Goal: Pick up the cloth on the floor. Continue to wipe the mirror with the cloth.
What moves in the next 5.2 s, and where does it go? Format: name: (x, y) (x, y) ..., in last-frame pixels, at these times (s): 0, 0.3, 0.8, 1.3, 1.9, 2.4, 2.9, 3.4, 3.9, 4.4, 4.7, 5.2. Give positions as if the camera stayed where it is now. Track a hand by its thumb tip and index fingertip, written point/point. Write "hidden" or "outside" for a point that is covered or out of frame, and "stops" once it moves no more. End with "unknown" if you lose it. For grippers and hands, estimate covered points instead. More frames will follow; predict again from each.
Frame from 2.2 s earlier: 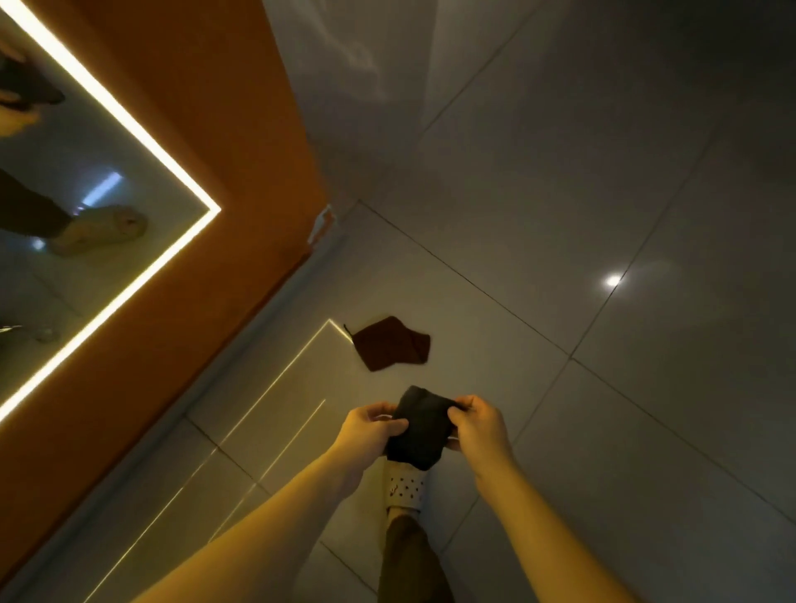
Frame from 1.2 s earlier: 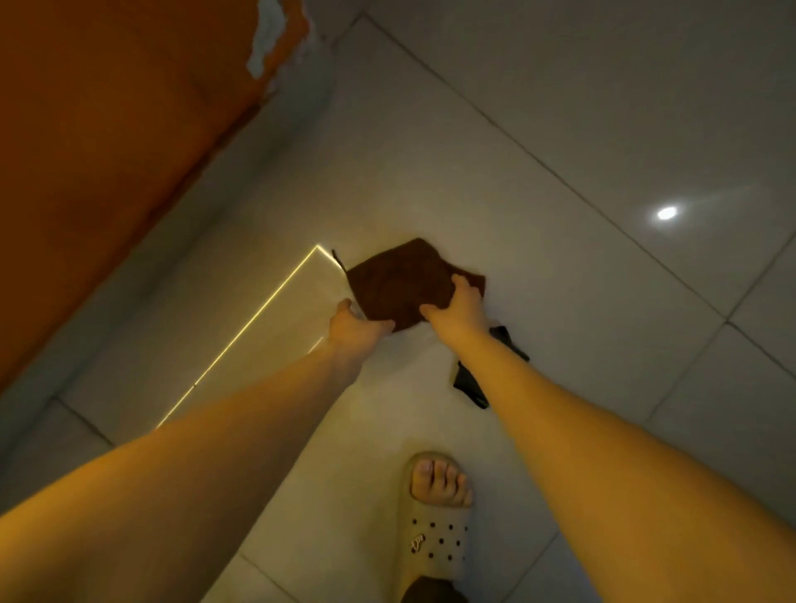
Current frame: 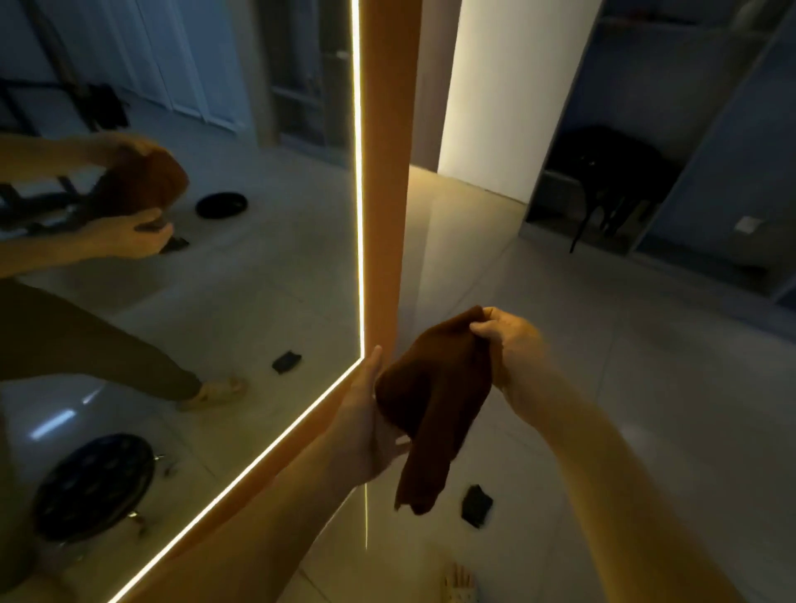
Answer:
reddish-brown cloth: (439, 395) (427, 291) (316, 221) outside outside outside hidden hidden hidden hidden hidden hidden
left hand: (384, 352)/(420, 376) (393, 259)/(391, 268) (219, 174)/(206, 167) outside outside unknown
right hand: (468, 327)/(461, 326) (453, 225)/(446, 223) (362, 123)/(336, 96) outside outside unknown

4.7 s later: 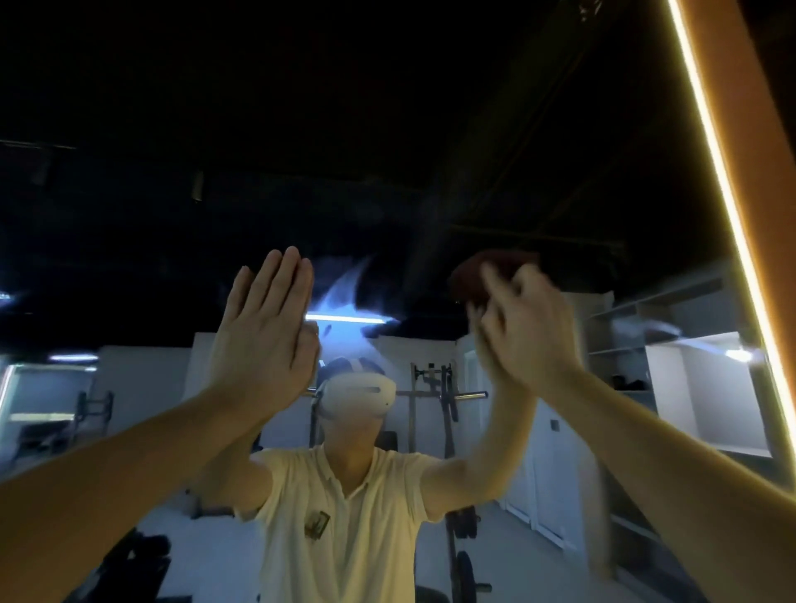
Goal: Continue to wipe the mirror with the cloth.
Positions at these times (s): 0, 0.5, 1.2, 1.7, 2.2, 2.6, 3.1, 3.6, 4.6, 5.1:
reddish-brown cloth: (491, 274) (377, 384) (395, 327) (388, 370) (404, 349) (515, 339) (608, 343) (460, 463) (429, 288) (454, 507)
left hand: (308, 319)/(297, 263) (296, 319)/(303, 271) (284, 366)/(273, 308) (290, 381)/(271, 315) (289, 380)/(268, 315) (322, 462)/(286, 395) (331, 462)/(285, 394) (323, 459)/(282, 393) (328, 461)/(289, 394) (310, 556)/(293, 474)
right hand: (488, 301)/(492, 264) (375, 446)/(357, 399) (405, 368)/(386, 330) (403, 409)/(384, 370) (417, 393)/(400, 348) (484, 366)/(514, 328) (595, 362)/(613, 331) (460, 512)/(440, 479) (415, 318)/(422, 277) (445, 546)/(437, 513)

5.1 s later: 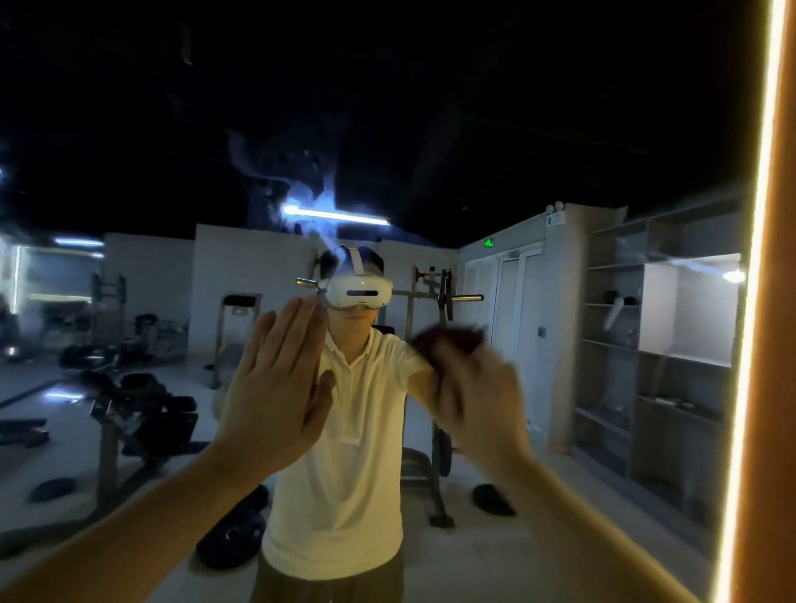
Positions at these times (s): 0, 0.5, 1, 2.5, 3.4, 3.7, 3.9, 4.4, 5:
reddish-brown cloth: (445, 346) (427, 405) (525, 421) (461, 289) (440, 391) (438, 484) (533, 355) (520, 418) (530, 402)
left hand: (328, 372)/(313, 311) (358, 378)/(321, 323) (362, 374)/(320, 320) (324, 456)/(300, 394) (329, 456)/(300, 394) (363, 490)/(345, 424) (376, 502)/(360, 436) stops
right hand: (435, 371)/(431, 350) (433, 439)/(422, 410) (501, 446)/(526, 416) (449, 312)/(459, 273) (417, 416)/(433, 381) (440, 526)/(429, 485) (519, 382)/(541, 338) (494, 437)/(527, 401) (515, 427)/(526, 385)

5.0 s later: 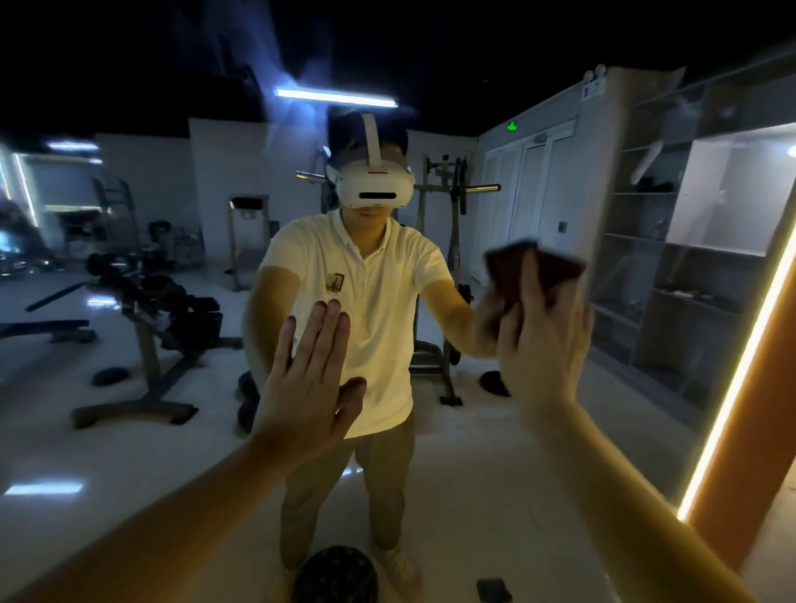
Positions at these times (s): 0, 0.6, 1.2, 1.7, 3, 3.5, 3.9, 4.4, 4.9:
reddish-brown cloth: (531, 272) (433, 305) (409, 303) (359, 439) (404, 522) (428, 505) (515, 396) (497, 475) (439, 550)
left hand: (360, 374)/(338, 313) (335, 399)/(312, 331) (313, 411)/(291, 353) (312, 458)/(288, 414) (379, 519)/(360, 479) (390, 509)/(370, 471) (418, 506)/(394, 467) (418, 507)/(393, 465) (420, 515)/(396, 466)
right hand: (511, 300)/(528, 254) (433, 345)/(427, 307) (404, 340)/(402, 303) (367, 456)/(354, 439) (409, 539)/(400, 524) (432, 529)/(431, 517) (515, 413)/(519, 388) (498, 487)/(503, 475) (446, 573)/(437, 548)

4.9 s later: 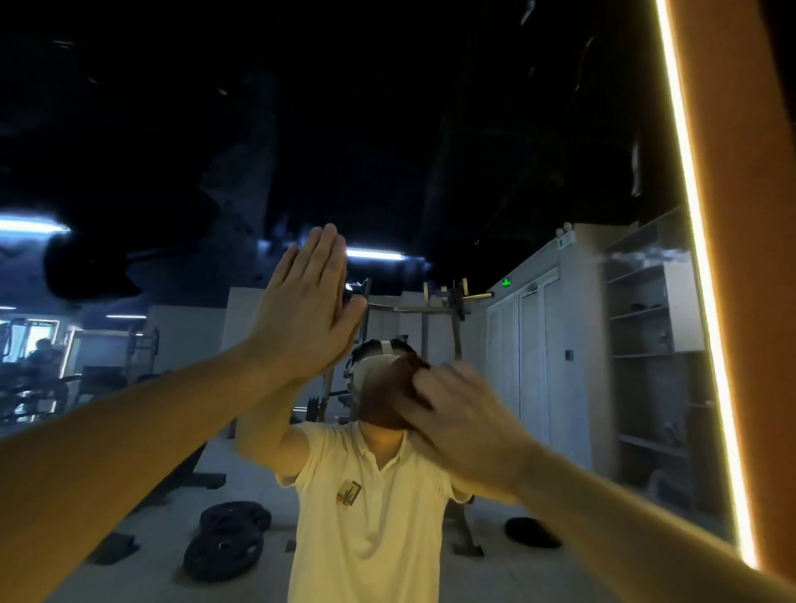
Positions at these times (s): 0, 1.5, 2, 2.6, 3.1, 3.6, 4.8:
reddish-brown cloth: (393, 390) (415, 242) (386, 331) (261, 361) (220, 333) (203, 290) (187, 376)
left hand: (362, 294)/(338, 235) (251, 320)/(224, 261) (246, 326)/(225, 263) (210, 317)/(193, 260) (173, 324)/(170, 265) (148, 329)/(138, 271) (135, 334)/(133, 278)
right hand: (404, 432)/(389, 388) (407, 265)/(422, 225) (388, 367)/(387, 317) (261, 401)/(251, 351) (218, 372)/(217, 327) (203, 319)/(207, 274) (198, 416)/(186, 371)

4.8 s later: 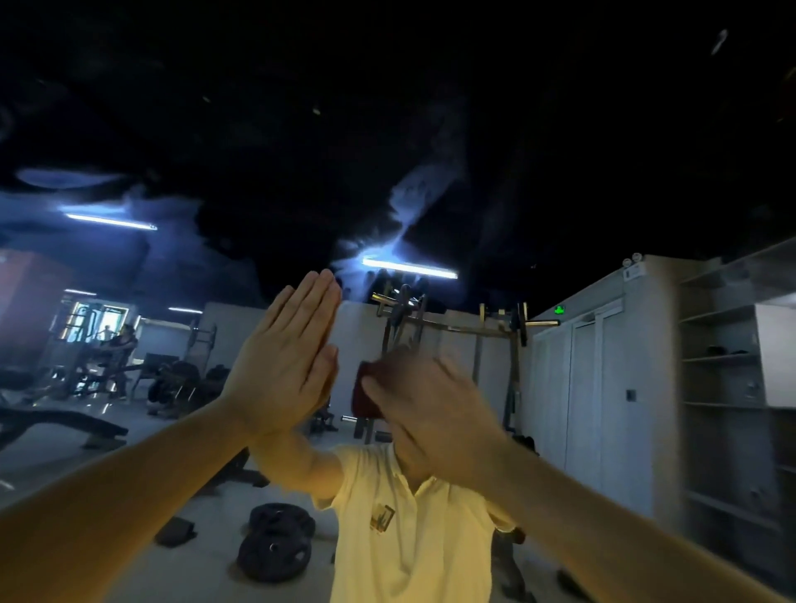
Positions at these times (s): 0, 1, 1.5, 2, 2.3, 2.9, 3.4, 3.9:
reddish-brown cloth: (376, 385) (585, 263) (683, 359) (567, 452) (648, 399) (772, 464) (617, 514) (529, 528)
left hand: (333, 340)/(330, 286) (422, 428)/(401, 362) (422, 440)/(386, 377) (418, 447)/(388, 384) (420, 456)/(395, 387) (474, 532)/(443, 450) (469, 537)/(438, 456) (450, 533)/(441, 459)
right hand: (386, 426)/(374, 381) (560, 288)/(587, 243) (671, 380)/(685, 342) (558, 488)/(555, 460) (630, 417)/(647, 389) (773, 478)/(795, 440) (609, 542)/(587, 516) (501, 562)/(522, 507)

